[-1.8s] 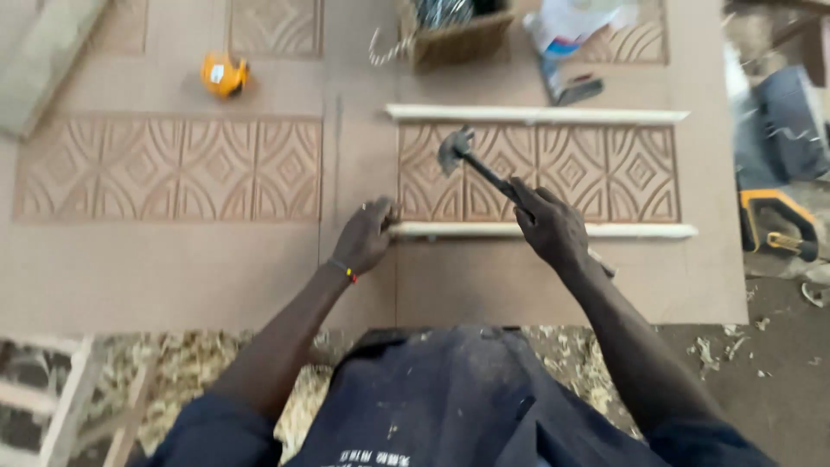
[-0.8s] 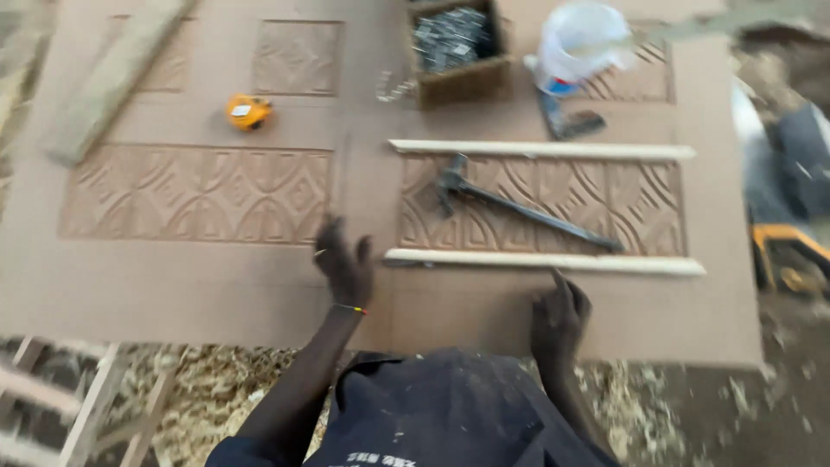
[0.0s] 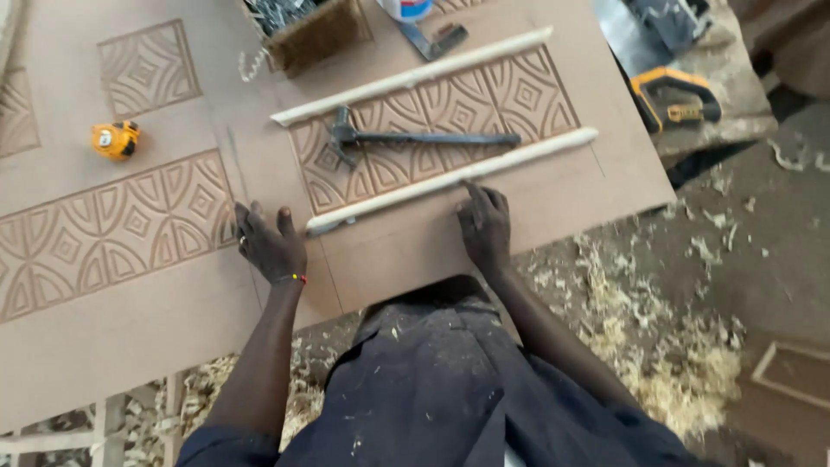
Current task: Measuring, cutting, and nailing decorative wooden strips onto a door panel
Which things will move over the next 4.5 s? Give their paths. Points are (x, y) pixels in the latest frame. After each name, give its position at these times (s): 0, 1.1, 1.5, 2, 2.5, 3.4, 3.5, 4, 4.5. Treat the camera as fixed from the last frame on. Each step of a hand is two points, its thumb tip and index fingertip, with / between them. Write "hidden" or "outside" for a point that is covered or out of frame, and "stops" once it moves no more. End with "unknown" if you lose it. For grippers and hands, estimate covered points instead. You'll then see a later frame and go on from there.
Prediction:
long pale wooden strip: hidden outside outside outside outside (621, 430) (621, 428) (664, 374) (620, 395)
left hand: (285, 211)/(254, 205) (472, 276)/(498, 241) unknown
right hand: (455, 206)/(467, 183) outside outside outside (521, 443)/(513, 441) unknown

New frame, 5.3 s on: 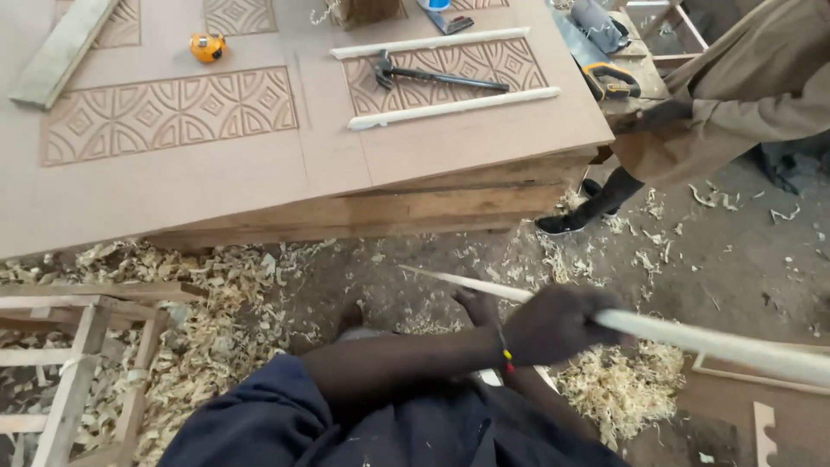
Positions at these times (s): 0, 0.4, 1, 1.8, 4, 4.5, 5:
long pale wooden strip: (622, 322) (460, 185) (235, 316) (210, 156) (270, 145) hidden hidden
left hand: (627, 344)/(624, 324) (491, 236)/(483, 214) (68, 325)/(59, 331) (148, 164)/(138, 168) (134, 171)/(138, 167) unknown
right hand: (455, 286)/(460, 274) (430, 282)/(440, 267) (460, 279)/(459, 265) (381, 104)/(383, 60) (443, 119)/(413, 69) (445, 119)/(414, 69) (443, 90)/(453, 75)

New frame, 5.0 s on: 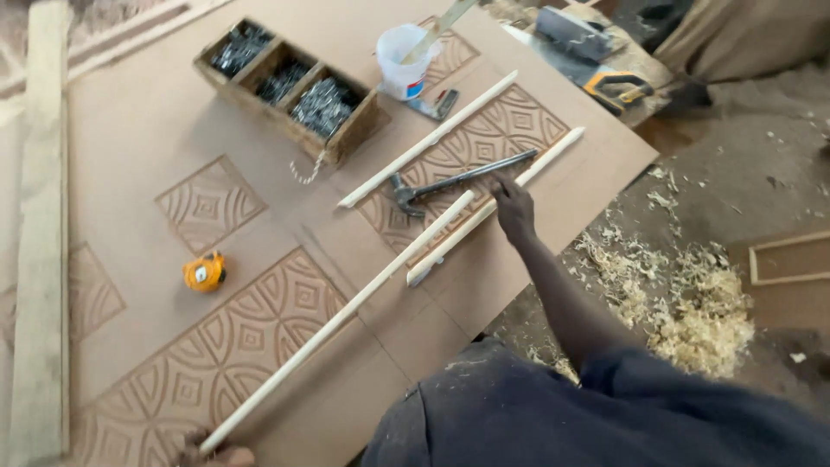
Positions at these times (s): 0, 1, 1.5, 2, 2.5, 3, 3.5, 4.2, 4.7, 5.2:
long pale wooden strip: hidden (194, 446) (193, 454) (228, 431) (260, 399) (266, 393) (243, 419) (244, 412) (266, 403) (303, 369)
metal try square: (436, 110) (436, 110) (436, 110) (436, 110) (438, 113) (439, 112) (428, 133) (487, 241) (489, 233) (452, 143)
small red pencil: (495, 178) (402, 276) (419, 219) hidden hidden hidden hidden (509, 263) (511, 251) (491, 190)
right hand: (482, 191)/(484, 168) (397, 263)/(400, 255) (427, 224)/(425, 222) (450, 119)/(444, 116) (441, 92)/(437, 90) (458, 91)/(442, 95) (453, 131)/(442, 130) (494, 268)/(495, 251) (499, 259)/(501, 243) (473, 157)/(467, 147)

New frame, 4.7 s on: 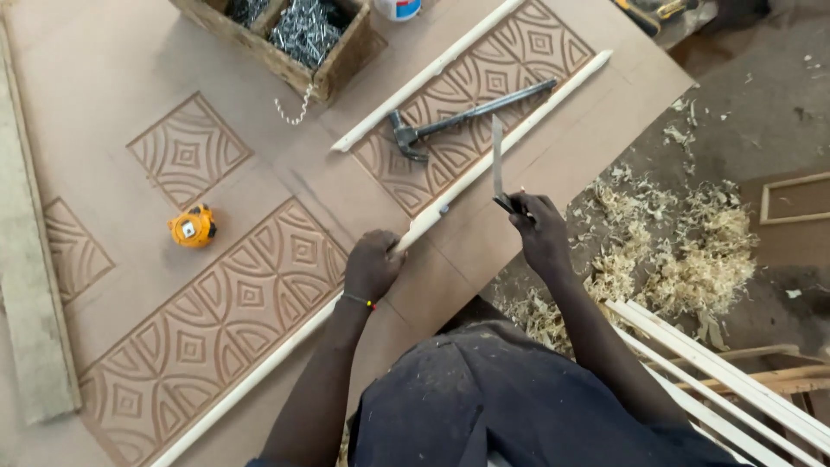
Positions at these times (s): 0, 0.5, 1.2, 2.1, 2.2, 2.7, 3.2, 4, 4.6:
long pale wooden strip: (270, 365) (305, 331) (315, 311) (316, 307) (317, 305) (330, 300) (404, 241) (270, 356) (258, 363)
metal try square: (499, 184) (459, 75) (450, 53) (456, 42) (459, 43) (469, 47) (463, 82) (491, 194) (451, 202)
small red pencil: (524, 204) (503, 134) (477, 46) hidden hidden hidden hidden (516, 209) (481, 210)
left hand: (406, 251)/(401, 243) (407, 253)/(401, 245) (405, 250)/(402, 240) (406, 250)/(403, 239) (405, 250)/(403, 239) (404, 251)/(402, 241) (403, 251)/(404, 245) (408, 242)/(401, 241) (413, 231)/(415, 214)
right hand: (510, 213)/(512, 195) (482, 95)/(476, 82) (474, 68)/(468, 60) (481, 58)/(473, 51) (485, 56)/(476, 51) (493, 60)/(484, 56) (488, 112)/(481, 109) (497, 232)/(499, 216) (468, 231)/(469, 213)

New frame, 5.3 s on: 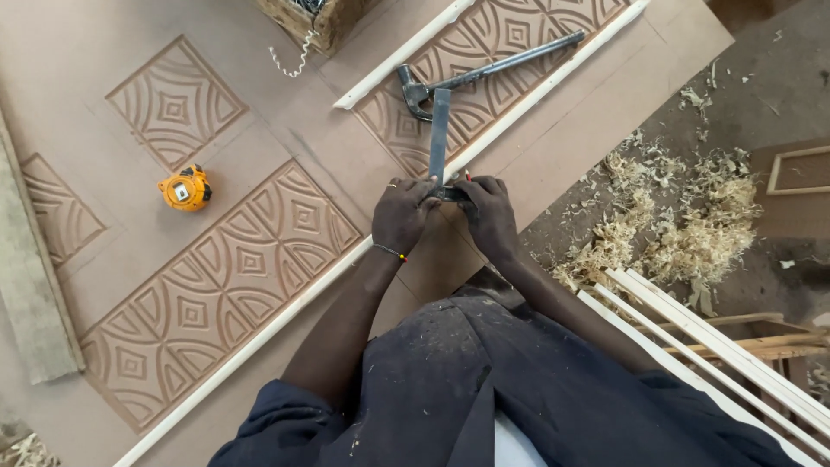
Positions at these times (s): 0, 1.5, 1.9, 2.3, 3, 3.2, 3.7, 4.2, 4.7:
long pale wooden strip: (266, 333) (252, 342) (253, 340) (261, 336) (253, 345) (251, 347) (261, 336) (283, 310) (261, 340)
metal try square: (438, 166) (436, 160) (436, 159) (437, 162) (436, 174) (436, 175) (503, 120) (471, 147) (443, 178)
small red pencil: (467, 176) (452, 173) (448, 174) (453, 167) (419, 132) (419, 140) hidden hidden hidden
left hand: (440, 201)/(436, 181) (441, 201)/(437, 185) (441, 201)/(437, 186) (441, 200)/(436, 185) (439, 199)/(437, 187) (439, 202)/(434, 183) (433, 202)/(434, 188) (433, 191)/(417, 167) (420, 190)/(419, 174)
right hand: (457, 203)/(456, 186) (459, 172)/(457, 170) (454, 175)/(452, 176) (455, 168)/(455, 170) (441, 147)/(422, 143) (438, 151)/(424, 149) (507, 162)/(519, 147) (477, 187)/(485, 176) (453, 177)/(450, 154)

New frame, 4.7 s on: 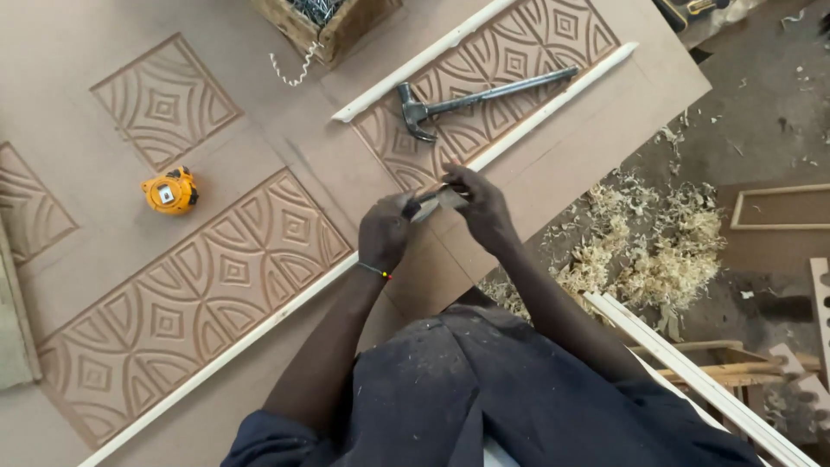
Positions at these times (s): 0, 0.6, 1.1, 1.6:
long pale wooden strip: (240, 353) (237, 342) (256, 326) (256, 304)
metal try square: (438, 196) (424, 192) (446, 181) (417, 178)
left hand: (413, 206)/(413, 190) (426, 212)/(415, 186) (433, 235)/(435, 208) (436, 220)/(426, 192)
right hand: (449, 197)/(447, 173) (447, 208)/(450, 205) (460, 199)/(464, 201) (444, 202)/(447, 204)

